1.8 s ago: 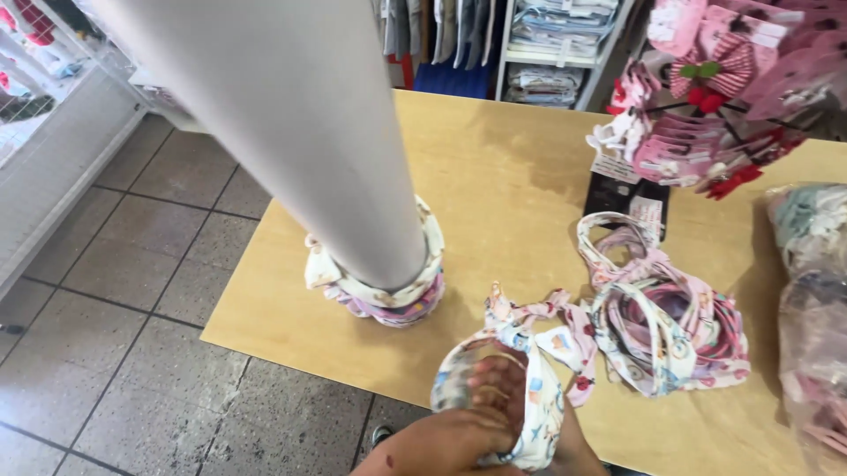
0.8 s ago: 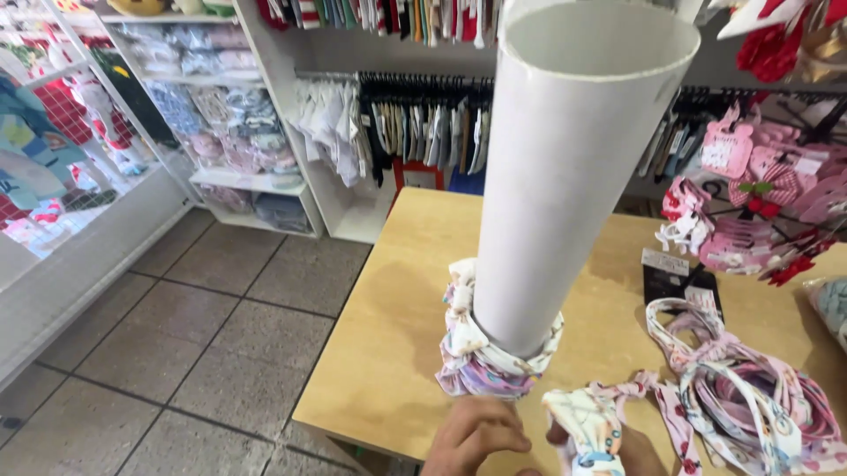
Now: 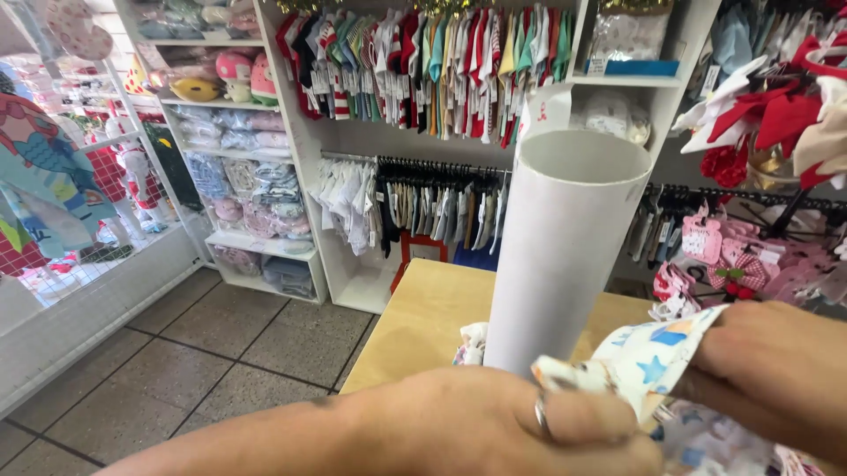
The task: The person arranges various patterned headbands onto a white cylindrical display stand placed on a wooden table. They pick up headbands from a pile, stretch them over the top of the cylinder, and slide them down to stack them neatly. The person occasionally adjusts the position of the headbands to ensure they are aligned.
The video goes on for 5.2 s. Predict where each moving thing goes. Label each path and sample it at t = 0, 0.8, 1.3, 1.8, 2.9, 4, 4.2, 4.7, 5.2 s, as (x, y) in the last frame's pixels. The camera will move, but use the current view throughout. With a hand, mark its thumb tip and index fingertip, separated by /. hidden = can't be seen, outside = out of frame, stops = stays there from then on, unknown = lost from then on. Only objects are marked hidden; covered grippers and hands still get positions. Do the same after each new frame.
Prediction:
white headband with blue print: (635, 364) (632, 95) (615, 112) (587, 111) (550, 292) (494, 394) (493, 396) (495, 397) (499, 394)
left hand: (547, 409)/(560, 432) (641, 161)/(490, 147) (616, 92)/(494, 172) (583, 88)/(509, 160) (522, 306)/(490, 298) (465, 355)/(475, 335) (465, 364)/(477, 352) (470, 390)/(470, 381) (452, 342)/(450, 313)
right hand: (657, 385)/(663, 378) (645, 142)/(604, 90) (631, 162)/(580, 133) (621, 159)/(563, 119) (571, 308)/(557, 216) (589, 356)/(562, 333) (595, 349)/(574, 327) (593, 381)/(561, 357) (574, 380)/(561, 368)

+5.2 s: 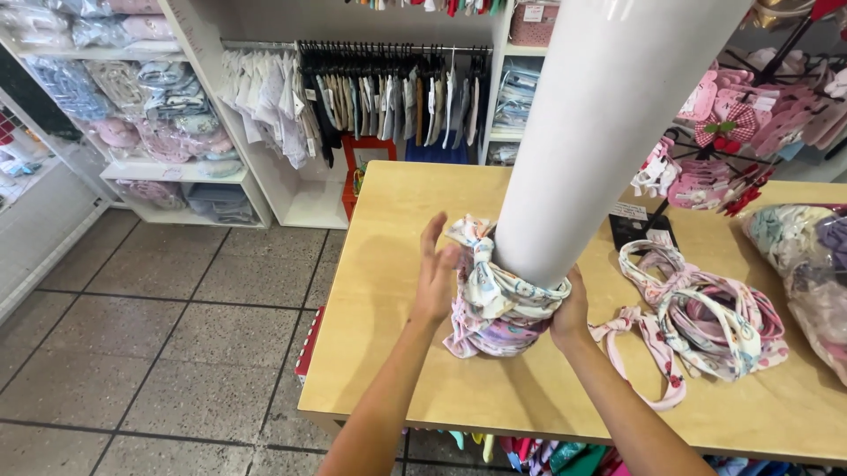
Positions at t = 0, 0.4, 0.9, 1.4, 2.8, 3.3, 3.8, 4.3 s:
pink ladybug headband: (644, 354) (644, 354) (644, 354) (644, 354) (628, 362) (714, 310) (686, 333) (658, 352)
left hand: (454, 245)/(442, 215) (487, 238)/(494, 220) (465, 269)/(461, 246) (464, 275)/(460, 251) unknown
right hand: (567, 262)/(551, 252) (563, 260)/(535, 274) (583, 254)/(538, 246) (579, 265)/(538, 261) (622, 358)/(612, 349) (663, 341)/(645, 333) (637, 343)/(619, 301) (632, 359)/(608, 310)

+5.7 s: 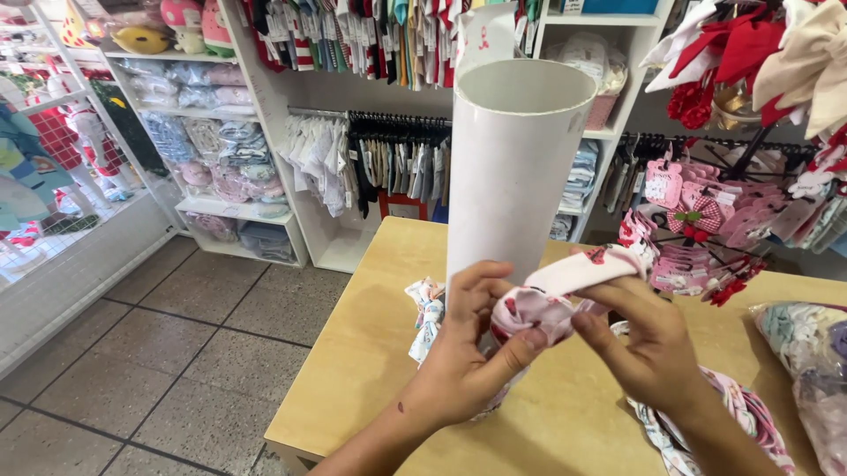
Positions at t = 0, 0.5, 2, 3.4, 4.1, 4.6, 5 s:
pink ladybug headband: (562, 291) (554, 250) (539, 290) (520, 40) (491, 271) (459, 346) (465, 355)
left hand: (534, 337)/(513, 274) (488, 284)/(502, 268) (469, 390)/(465, 395) (451, 35)/(434, 92) (440, 273)/(450, 254) (433, 301)/(441, 273) (440, 304)/(452, 272)
right hand: (580, 319)/(571, 290) (581, 318)/(567, 245) (575, 399)/(546, 387) (627, 98)/(575, 21) (551, 282)/(558, 210) (541, 314)/(542, 298) (540, 311)/(541, 296)

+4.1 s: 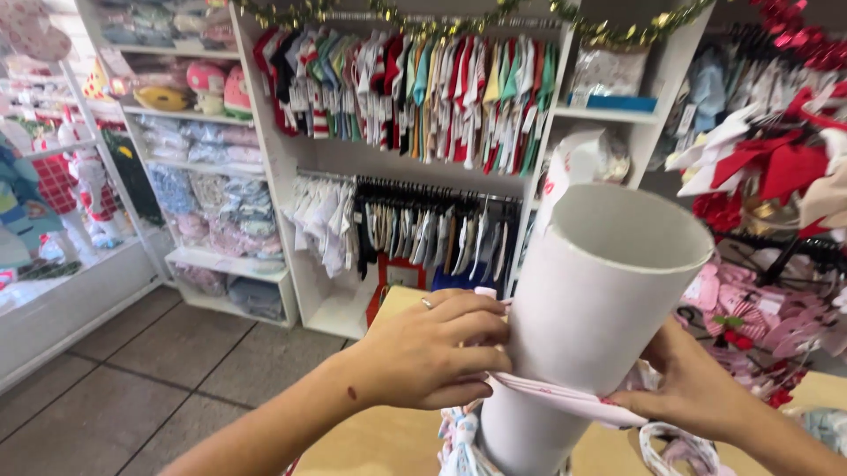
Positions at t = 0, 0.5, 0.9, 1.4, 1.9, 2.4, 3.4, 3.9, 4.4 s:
pink ladybug headband: (556, 397) (493, 463) outside outside outside (493, 475) stops
left hand: (493, 392)/(501, 367) (466, 408)/(469, 370) (477, 415)/(485, 372) (465, 422)/(467, 373) (470, 423)/(473, 376) (427, 438)/(439, 390) unknown
right hand: (602, 396)/(602, 311) (573, 417)/(573, 398) (572, 413)/(570, 395) (579, 434)/(575, 416) (595, 433)/(589, 415) (582, 429)/(577, 412) outside outside outside

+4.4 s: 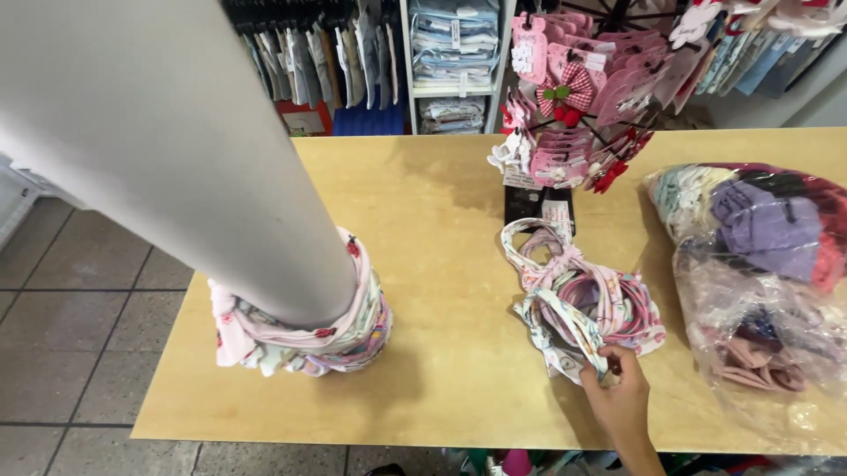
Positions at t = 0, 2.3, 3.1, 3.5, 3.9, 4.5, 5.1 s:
white headband with colorful print: (562, 333) hidden (463, 235) hidden outside outside outside

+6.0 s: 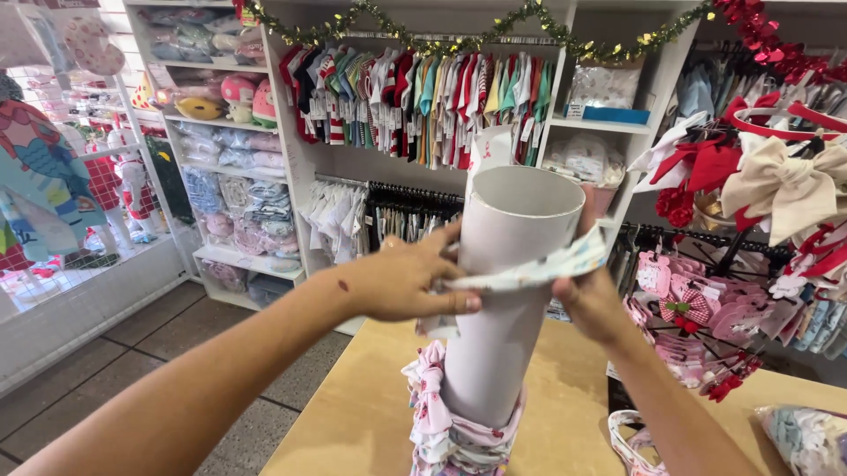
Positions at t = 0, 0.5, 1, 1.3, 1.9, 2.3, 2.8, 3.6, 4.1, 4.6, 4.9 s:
white headband with colorful print: (529, 274) (476, 389) (462, 409) (468, 419) (450, 396) (411, 364) stops
left hand: (493, 304)/(466, 293) (440, 379)/(447, 316) (427, 362)/(431, 341) (398, 375)/(405, 351) (442, 389)/(437, 344) (424, 422)/(435, 408) (433, 452)/(437, 435) (435, 435)/(421, 429) (436, 418)/(431, 421) (446, 417)/(448, 429) (448, 421)/(446, 429)
right hand: (553, 275)/(572, 185) (559, 360)/(543, 359) (534, 372)/(515, 354) (554, 389)/(541, 364) (552, 395)/(542, 372) (565, 406)/(550, 372) (521, 456)/(515, 435) (539, 464)/(519, 457) (533, 443)/(516, 439) (527, 427)/(511, 424) (531, 424)/(517, 422)

